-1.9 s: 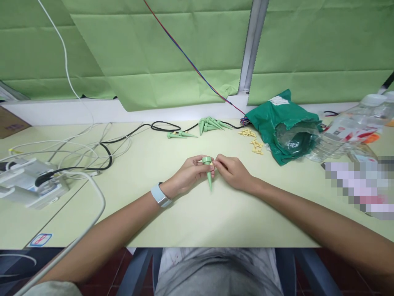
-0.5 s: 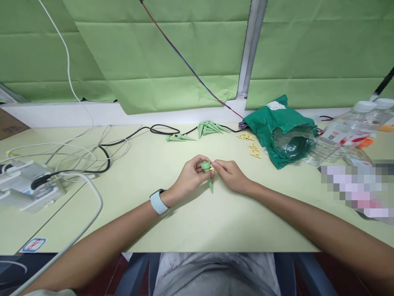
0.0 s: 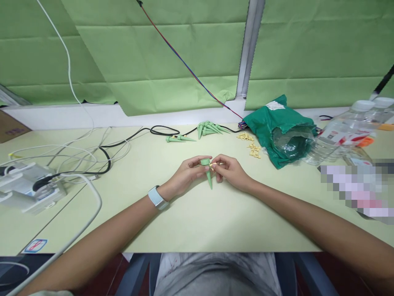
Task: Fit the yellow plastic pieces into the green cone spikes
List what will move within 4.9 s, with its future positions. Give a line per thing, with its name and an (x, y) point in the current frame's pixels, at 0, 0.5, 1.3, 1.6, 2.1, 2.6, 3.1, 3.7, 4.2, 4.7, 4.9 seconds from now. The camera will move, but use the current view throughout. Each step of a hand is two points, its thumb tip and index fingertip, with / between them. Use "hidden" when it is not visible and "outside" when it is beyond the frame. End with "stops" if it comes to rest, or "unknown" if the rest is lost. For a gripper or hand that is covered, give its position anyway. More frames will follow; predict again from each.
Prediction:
green cone spike: (208, 171) (210, 174) (210, 173) (207, 162) (182, 132) (184, 135) hidden hidden (184, 136) stops
green cone spike: hidden hidden hidden hidden hidden hidden hidden (200, 129) (202, 159) (204, 159) (207, 165)
yellow plastic valve piece: (212, 165) (215, 167) (215, 166) (209, 154) (183, 128) hidden hidden hidden hidden hidden hidden
yellow plastic valve piece: hidden hidden hidden hidden hidden hidden hidden hidden hidden (232, 145) (216, 160)
left hand: (211, 168)/(213, 159) (211, 170)/(213, 161) (212, 169)/(213, 163) (202, 152)/(203, 151) (181, 127)/(179, 130) (182, 131)/(178, 131) (200, 125)/(197, 121) (202, 125)/(201, 118) (203, 154)/(204, 149) (204, 158)/(206, 150) (207, 163)/(209, 158)
right hand: (211, 166)/(213, 167) (212, 168)/(213, 170) (212, 168)/(214, 169) (215, 164)/(214, 159) (216, 164)/(213, 159) (216, 167)/(212, 163) (215, 167)/(211, 163) (238, 146)/(233, 144) (248, 136)/(247, 136) (229, 147)/(227, 146) (218, 160)/(217, 160)

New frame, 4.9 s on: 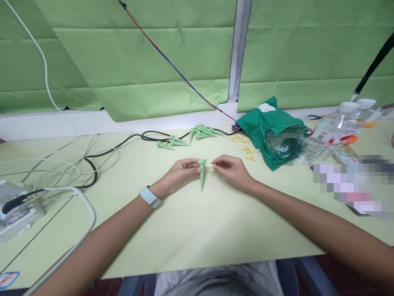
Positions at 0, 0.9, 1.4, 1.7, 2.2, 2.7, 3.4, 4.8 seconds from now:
green cone spike: (202, 172) (205, 176) (205, 179) (205, 178) (207, 171) (208, 174) (206, 174) (202, 175)
yellow plastic valve piece: (211, 166) (210, 172) (209, 175) (208, 174) (212, 166) (211, 167) (211, 169) (207, 172)
left hand: (202, 169)/(204, 164) (206, 174)/(211, 171) (209, 177)/(211, 178) (209, 175)/(210, 177) (208, 170)/(208, 162) (210, 172)/(212, 170) (209, 171)/(209, 168) (210, 176)/(206, 169)
right hand: (214, 166)/(212, 165) (214, 173)/(209, 173) (215, 176)/(209, 179) (215, 175)/(211, 179) (210, 168)/(209, 167) (210, 169)/(210, 168) (219, 162)/(219, 165) (220, 173)/(216, 174)

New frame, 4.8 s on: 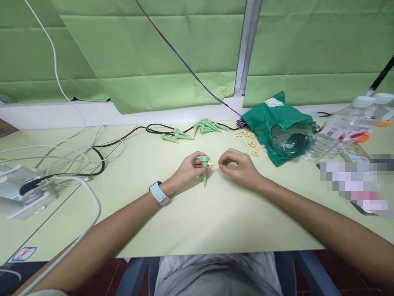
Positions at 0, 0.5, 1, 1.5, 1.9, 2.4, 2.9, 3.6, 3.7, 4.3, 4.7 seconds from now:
left hand: (212, 168)/(209, 162) (214, 169)/(211, 163) (214, 170)/(211, 164) (214, 170)/(212, 164) (215, 172)/(213, 165) (216, 173)/(214, 166) stops
right hand: (222, 166)/(219, 167) (219, 167)/(216, 169) (218, 166)/(217, 168) (217, 168)/(216, 168) (217, 167)/(218, 172) (217, 170)/(219, 174) (217, 173)/(220, 178) (217, 168)/(220, 177) (216, 170)/(217, 174) (215, 169)/(218, 175) (216, 169)/(222, 179)

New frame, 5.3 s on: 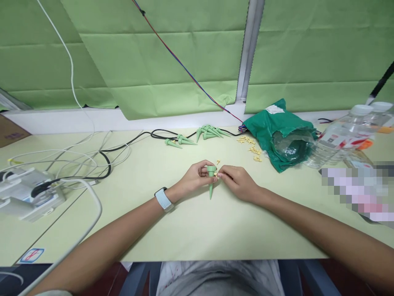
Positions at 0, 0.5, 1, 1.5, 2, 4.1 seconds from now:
left hand: (221, 179)/(218, 172) (221, 178)/(218, 172) (220, 177)/(218, 171) (220, 178)/(219, 171) (213, 167)/(215, 164) (201, 132)/(199, 132)
right hand: (220, 174)/(221, 181) (219, 174)/(224, 182) (220, 175)/(222, 181) (219, 168)/(226, 181) (220, 168)/(222, 176) (227, 166)/(217, 158)

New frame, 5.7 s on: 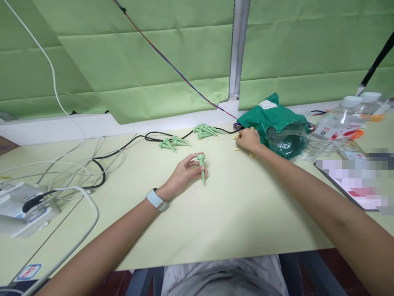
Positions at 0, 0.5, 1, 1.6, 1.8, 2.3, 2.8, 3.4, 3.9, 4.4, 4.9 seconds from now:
green cone spike: (203, 166) (201, 167) (203, 172) (204, 175) (205, 177) (205, 180) (205, 177) (204, 179) (201, 178) (200, 175) (198, 174)
yellow plastic valve piece: (237, 137) (233, 141) (211, 168) (210, 170) (208, 171) (208, 175) (207, 172) (207, 175) (206, 173) stops
left hand: (205, 168)/(204, 155) (202, 163)/(204, 155) (203, 170)/(206, 157) (206, 174)/(205, 169) (206, 175)/(204, 171) (207, 177)/(203, 175) (206, 175)/(202, 172) (206, 176)/(200, 173) (206, 173)/(203, 169) stops
right hand: (239, 139)/(240, 139) (231, 143)/(231, 142) (211, 169)/(211, 168) (211, 172)/(211, 172) (209, 174)/(210, 174) (208, 177)/(211, 178) (207, 172)/(210, 172) (206, 175)/(210, 174) (227, 156)/(225, 154) (240, 152)/(238, 153) (223, 163)/(223, 162)

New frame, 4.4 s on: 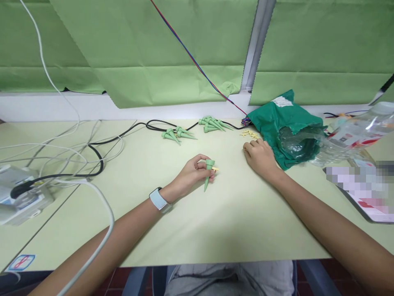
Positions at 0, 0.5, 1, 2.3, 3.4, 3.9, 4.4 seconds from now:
small yellow plastic screw: hidden (230, 159) (223, 169) (220, 170) (220, 171) (218, 171) (216, 172)
left hand: (216, 172)/(211, 164) (216, 172)/(211, 163) (215, 171)/(210, 161) (221, 174)/(220, 175) stops
right hand: (248, 150)/(245, 151) (231, 161)/(231, 160) (223, 172)/(224, 170) (222, 165)/(219, 170) (221, 170)/(222, 177) (219, 174)/(222, 180) (220, 171)/(219, 178)

